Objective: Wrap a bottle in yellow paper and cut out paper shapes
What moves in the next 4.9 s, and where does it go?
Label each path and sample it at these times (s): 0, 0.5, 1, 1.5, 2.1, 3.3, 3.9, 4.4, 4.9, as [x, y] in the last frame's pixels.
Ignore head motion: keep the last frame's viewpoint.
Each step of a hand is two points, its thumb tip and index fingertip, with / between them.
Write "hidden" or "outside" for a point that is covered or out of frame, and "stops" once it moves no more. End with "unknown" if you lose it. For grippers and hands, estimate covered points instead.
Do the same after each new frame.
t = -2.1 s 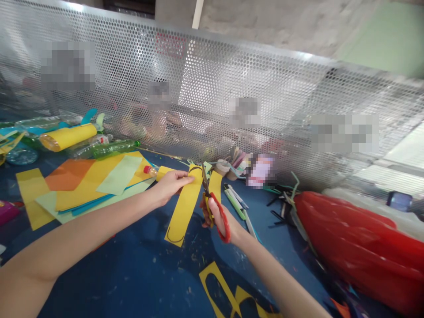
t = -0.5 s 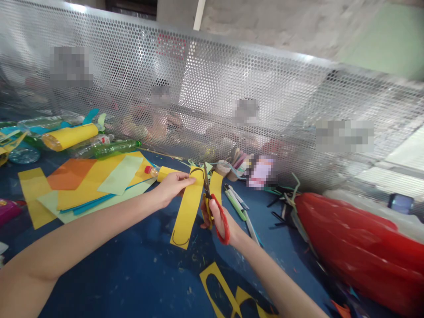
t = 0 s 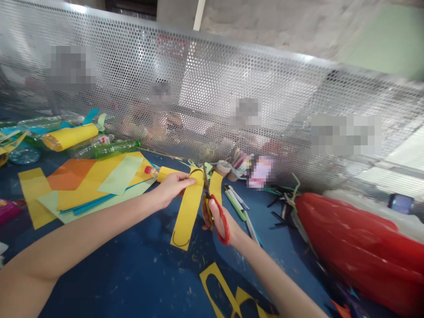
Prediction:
yellow paper strip with traced oval: [188, 208] [188, 208] [188, 207] [185, 201] [172, 192] [181, 171] [176, 169] [181, 170] [179, 171]
left hand: [197, 180]/[198, 183] [197, 180]/[199, 184] [197, 180]/[199, 182] [195, 177]/[198, 179] [190, 173]/[192, 174] [195, 173]/[194, 187] [191, 170]/[192, 177] [195, 174]/[196, 181] [195, 174]/[196, 181]

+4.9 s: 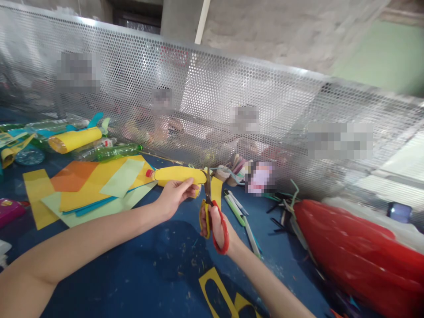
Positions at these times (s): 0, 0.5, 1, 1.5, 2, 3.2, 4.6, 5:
red and yellow scissors: [211, 207] [212, 206] [211, 204] [210, 205] [209, 204] [231, 199] [209, 208] [209, 208]
yellow paper strip with traced oval: [180, 175] [182, 172] [180, 170] [182, 168] [181, 167] [199, 185] [189, 212] [190, 216]
left hand: [196, 178]/[197, 185] [194, 176]/[195, 183] [191, 175]/[191, 183] [189, 172]/[187, 180] [187, 172]/[185, 180] [204, 197]/[205, 192] [203, 180]/[201, 186] [202, 180]/[198, 187]
right hand: [210, 202]/[203, 219] [211, 202]/[207, 218] [210, 203]/[208, 219] [208, 204]/[210, 220] [207, 205]/[212, 222] [211, 197]/[217, 202] [208, 207]/[198, 216] [207, 207]/[201, 219]

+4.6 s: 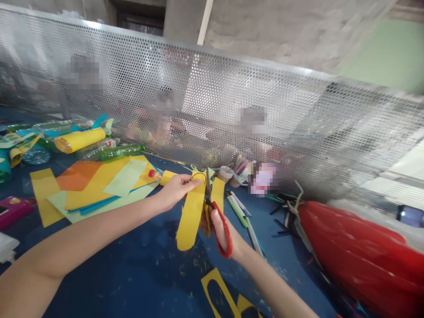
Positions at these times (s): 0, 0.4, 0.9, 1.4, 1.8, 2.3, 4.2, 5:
yellow paper strip with traced oval: [191, 212] [192, 216] [197, 217] [197, 217] [197, 216] [199, 212] [194, 208] [186, 203]
right hand: [210, 207]/[200, 216] [209, 207]/[203, 219] [210, 205]/[208, 226] [211, 205]/[208, 226] [210, 205]/[209, 224] [209, 206]/[204, 222] [210, 204]/[209, 221] [210, 204]/[209, 222]

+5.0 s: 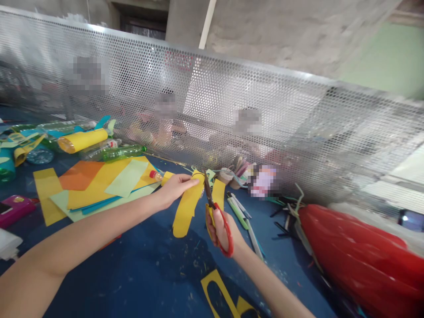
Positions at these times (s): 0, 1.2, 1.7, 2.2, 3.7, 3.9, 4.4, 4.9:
yellow paper strip with traced oval: [187, 204] [176, 188] [178, 177] [181, 178] [180, 176] [180, 176] [181, 174] [183, 170]
left hand: [201, 180]/[202, 186] [195, 176]/[194, 176] [190, 175]/[188, 172] [196, 180]/[196, 190] [196, 181]/[198, 181] [196, 181]/[199, 181] [196, 178]/[197, 180] [196, 175]/[197, 181]

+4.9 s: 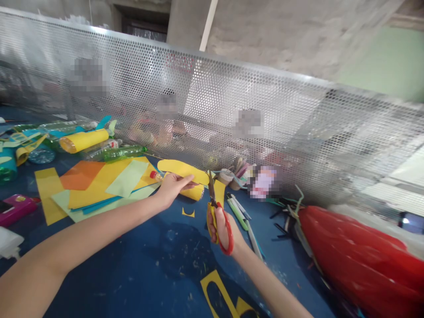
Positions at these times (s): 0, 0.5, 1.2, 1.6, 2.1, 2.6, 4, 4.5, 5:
red and yellow scissors: [215, 209] [214, 208] [211, 209] [210, 210] [210, 209] [226, 200] [228, 203] [226, 201] [231, 201]
yellow paper strip with traced oval: [184, 170] [183, 164] [186, 163] [186, 162] [185, 163] [200, 188] [204, 195] [205, 195] [207, 207]
left hand: [196, 175]/[197, 182] [193, 172]/[190, 174] [192, 171]/[190, 169] [191, 170]/[189, 169] [188, 171]/[185, 173] [202, 201]/[204, 184] [204, 195]/[206, 198] [209, 201]/[208, 205] [211, 209]/[208, 215]

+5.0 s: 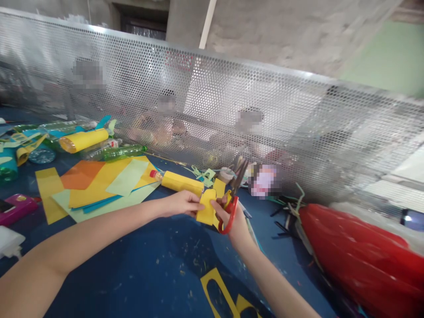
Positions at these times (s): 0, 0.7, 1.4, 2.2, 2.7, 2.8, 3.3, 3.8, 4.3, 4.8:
red and yellow scissors: [231, 199] [235, 199] [236, 198] [229, 198] [226, 198] [224, 198] [228, 198] [226, 197] [221, 202] [219, 202]
yellow paper strip with traced oval: [207, 206] [210, 205] [208, 196] [204, 189] [204, 189] [204, 189] [206, 189] [205, 189] [200, 193] [198, 195]
left hand: [211, 208]/[208, 213] [212, 220]/[213, 221] [212, 209]/[211, 209] [211, 203]/[212, 202] [211, 206]/[211, 203] [210, 206]/[211, 202] [210, 205]/[210, 204] [208, 205]/[209, 202] [198, 184]/[202, 191] [206, 199]/[202, 193]
right hand: [211, 202]/[221, 204] [213, 200]/[226, 202] [216, 198]/[224, 203] [206, 205]/[220, 205] [207, 205]/[217, 207] [207, 204]/[217, 206] [207, 204]/[219, 205] [205, 205]/[216, 206] [210, 203]/[216, 206] [201, 211]/[212, 202]

